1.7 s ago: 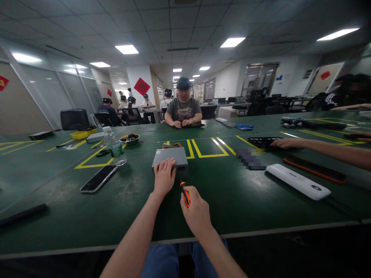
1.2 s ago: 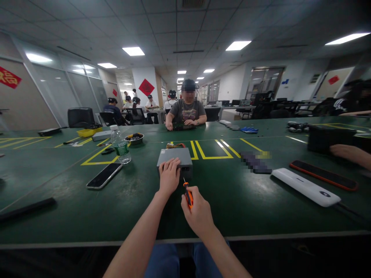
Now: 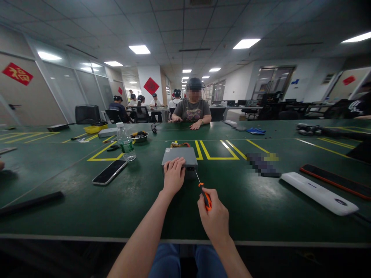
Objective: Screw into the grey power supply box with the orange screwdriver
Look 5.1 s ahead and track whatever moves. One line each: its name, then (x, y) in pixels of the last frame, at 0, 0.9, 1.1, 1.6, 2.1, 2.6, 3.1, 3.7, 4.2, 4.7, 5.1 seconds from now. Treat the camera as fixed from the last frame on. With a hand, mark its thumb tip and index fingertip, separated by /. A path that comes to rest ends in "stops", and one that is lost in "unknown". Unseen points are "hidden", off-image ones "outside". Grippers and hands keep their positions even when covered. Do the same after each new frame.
orange and black screwdriver: (202, 188) (203, 188) (203, 189) (203, 187) (198, 186) (201, 188) (201, 188) (200, 186) (200, 187) (194, 187) (193, 186)
right hand: (203, 196)/(202, 192) (204, 195)/(204, 193) (203, 193)/(205, 195) (204, 191)/(203, 193) (201, 195)/(199, 184) (201, 198)/(197, 190) (199, 194)/(203, 187) (201, 197)/(197, 192) (198, 191)/(197, 188) (194, 195)/(193, 192) (191, 194)/(191, 189)

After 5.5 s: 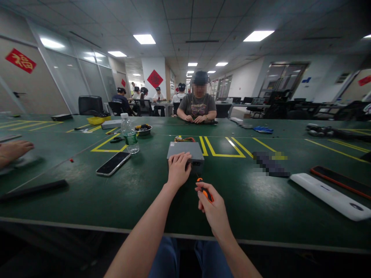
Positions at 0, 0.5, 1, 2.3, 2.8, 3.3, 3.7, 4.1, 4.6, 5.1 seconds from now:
orange and black screwdriver: (201, 182) (198, 183) (197, 183) (195, 181) (194, 183) (199, 181) (202, 182) (214, 177) (211, 184) (212, 184)
right hand: (199, 190)/(197, 185) (199, 188)/(196, 183) (192, 187)/(198, 183) (200, 192)/(189, 186) (193, 191)/(190, 185) (201, 184)/(200, 183) (206, 185)/(206, 183) (213, 185)/(212, 181) (211, 195)/(205, 191) (214, 195)/(207, 192)

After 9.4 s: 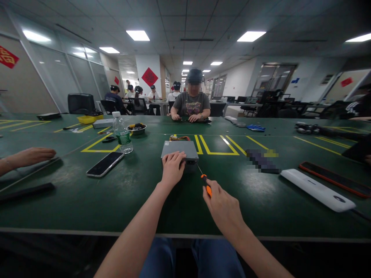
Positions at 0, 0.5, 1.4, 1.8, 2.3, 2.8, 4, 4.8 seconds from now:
orange and black screwdriver: (205, 179) (205, 181) (202, 180) (202, 180) (203, 182) (195, 182) (191, 180) (192, 180)
right hand: (208, 188)/(207, 184) (204, 188)/(207, 185) (205, 190)/(199, 185) (202, 186)/(201, 183) (207, 185)/(207, 184) (196, 190)/(194, 186) (196, 191)/(187, 186) (192, 188)/(194, 182)

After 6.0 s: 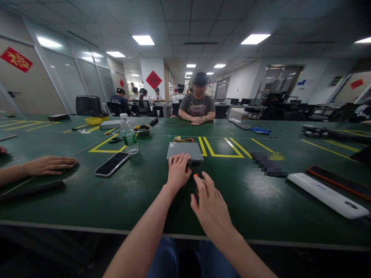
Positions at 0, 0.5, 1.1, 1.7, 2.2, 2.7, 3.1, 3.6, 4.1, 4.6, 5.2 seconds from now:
orange and black screwdriver: (197, 178) (201, 174) (195, 178) (195, 179) (196, 181) (198, 180) (197, 181) (198, 180) (195, 182) (199, 181) (206, 186)
right hand: (197, 191)/(196, 178) (203, 184)/(201, 177) (194, 191)/(193, 187) (193, 194)/(191, 187) (197, 192)/(195, 187) (195, 185)/(193, 185) (203, 181)/(201, 184) (199, 187)/(199, 182) (197, 191)/(192, 184) (201, 182)/(199, 181) (212, 188)/(210, 187)

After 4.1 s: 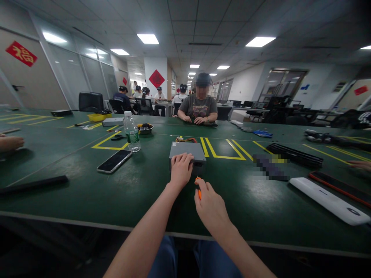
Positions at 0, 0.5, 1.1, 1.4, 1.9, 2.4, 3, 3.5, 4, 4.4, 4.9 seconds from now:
orange and black screwdriver: (198, 182) (202, 181) (210, 186) (216, 183) (215, 183) (213, 183) (210, 182) (214, 180) (215, 178) (213, 177) (211, 183)
right hand: (200, 191)/(195, 184) (205, 183)/(202, 181) (215, 189)/(213, 188) (219, 188)/(216, 189) (214, 190)/(211, 190) unknown

